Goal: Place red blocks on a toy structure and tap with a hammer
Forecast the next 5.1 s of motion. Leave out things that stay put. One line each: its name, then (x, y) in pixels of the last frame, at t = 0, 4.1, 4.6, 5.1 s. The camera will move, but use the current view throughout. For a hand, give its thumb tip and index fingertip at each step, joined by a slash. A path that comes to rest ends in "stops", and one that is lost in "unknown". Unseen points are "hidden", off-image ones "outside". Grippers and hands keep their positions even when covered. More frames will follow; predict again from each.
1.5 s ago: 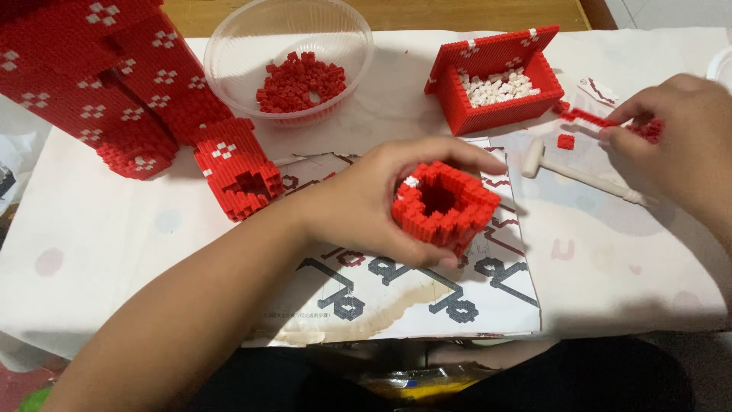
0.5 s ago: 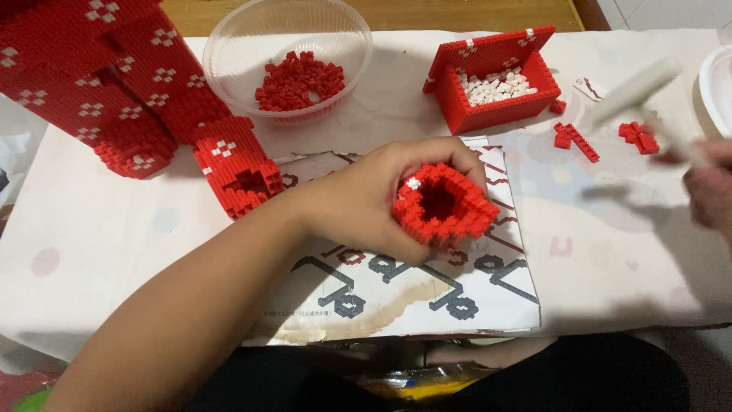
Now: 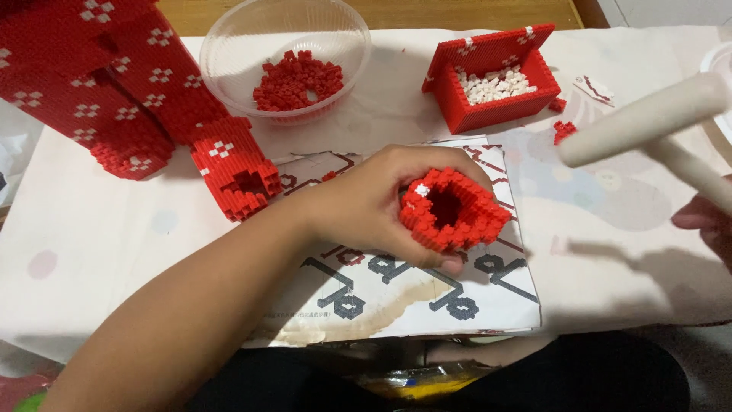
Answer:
small white hammer: (675, 151) (699, 128) (639, 172) (583, 213)
right hand: (696, 224)/(679, 216) (682, 229)/(680, 241) unknown

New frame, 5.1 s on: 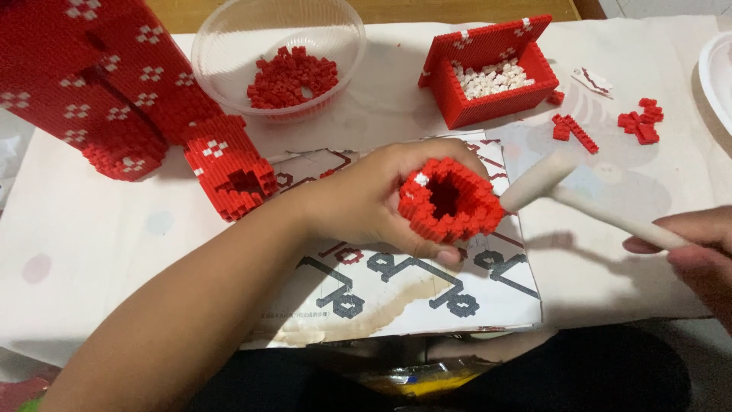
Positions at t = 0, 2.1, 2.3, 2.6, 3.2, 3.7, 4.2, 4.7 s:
hollow red block structure: (451, 203) (458, 202) (458, 202) (434, 191) (438, 229) (442, 264) (453, 254) (464, 217)
small white hammer: (583, 203) (703, 149) (608, 197) (561, 186) (553, 180) hidden hidden hidden
left hand: (457, 265)/(480, 199) (463, 264)/(487, 197) (461, 266)/(488, 196) (399, 220)/(481, 169) (384, 234)/(492, 227) (403, 248)/(467, 269) (425, 249)/(477, 259) (463, 133)/(515, 195)
right hand: (693, 251)/(660, 242) (682, 246)/(656, 236) (701, 232)/(662, 243) (614, 201)/(603, 204) (551, 224)/(574, 171) (475, 263)/(480, 200) (474, 251)/(485, 182) (497, 202)/(515, 156)

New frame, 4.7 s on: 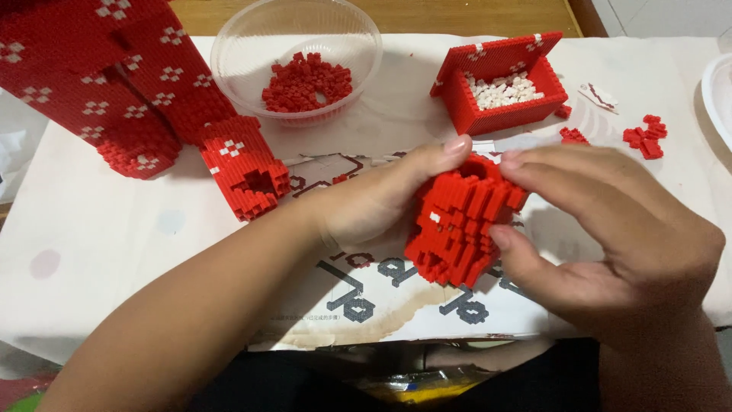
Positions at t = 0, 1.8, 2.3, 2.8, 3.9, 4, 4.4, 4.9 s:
hollow red block structure: (463, 223) (461, 179) (460, 176) (472, 176) (451, 124) (459, 132) (487, 158) (492, 176)
small white hammer: hidden hidden (569, 145) hidden (610, 160) (601, 170) (673, 219) (642, 120)
left hand: (464, 142)/(512, 204) (474, 226)/(490, 160) (476, 221)/(479, 174) (480, 225)/(505, 155) (437, 104)/(465, 121) (446, 122)/(467, 117) (477, 191)/(473, 120) (472, 152)/(476, 132)

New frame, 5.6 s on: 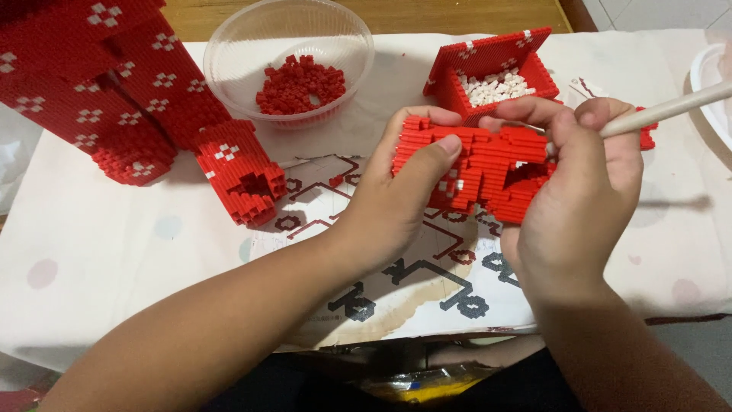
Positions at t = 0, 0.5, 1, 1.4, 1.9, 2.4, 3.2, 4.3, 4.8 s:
hollow red block structure: (478, 169) (474, 171) (475, 148) (476, 172) (473, 175) (415, 150) (365, 118) (423, 172) (417, 139)
small white hammer: (631, 121) (630, 128) (629, 85) (638, 78) (613, 91) (462, 3) hidden hidden hidden
left hand: (448, 140)/(454, 128) (442, 145)/(446, 132) (444, 123)/(448, 104) (443, 141)/(451, 124) (443, 143)/(453, 125) (393, 153)/(399, 106) (331, 104)/(324, 23) (370, 95)/(446, 98) (376, 82)/(440, 90)
right hand: (561, 125)/(583, 128) (567, 127)/(570, 139) (564, 116)/(575, 114) (611, 82)/(569, 116) (676, 74)/(561, 115) (475, 48)/(456, 96) (448, 157)/(462, 157) (401, 243)/(445, 97) (414, 210)/(462, 44)

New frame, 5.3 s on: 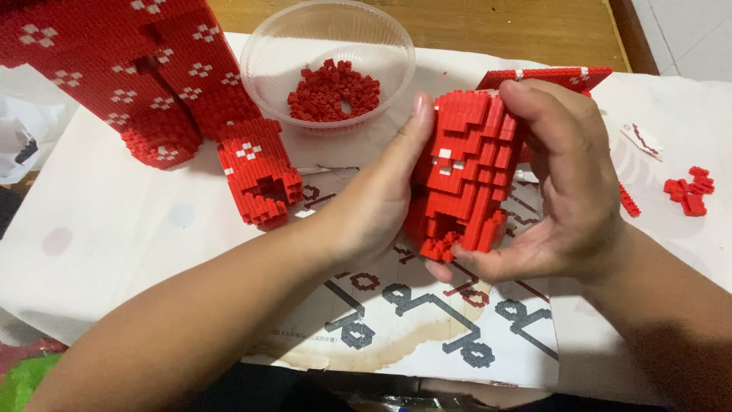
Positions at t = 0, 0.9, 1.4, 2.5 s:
hollow red block structure: (465, 174) (498, 187) (488, 166) (478, 186)
left hand: (420, 95)/(509, 145) (486, 288)/(510, 88) (473, 247)/(501, 88) (451, 267)/(506, 116)
right hand: (442, 249)/(519, 95) (498, 271)/(588, 93) (492, 235)/(551, 63) (473, 227)/(479, 89)

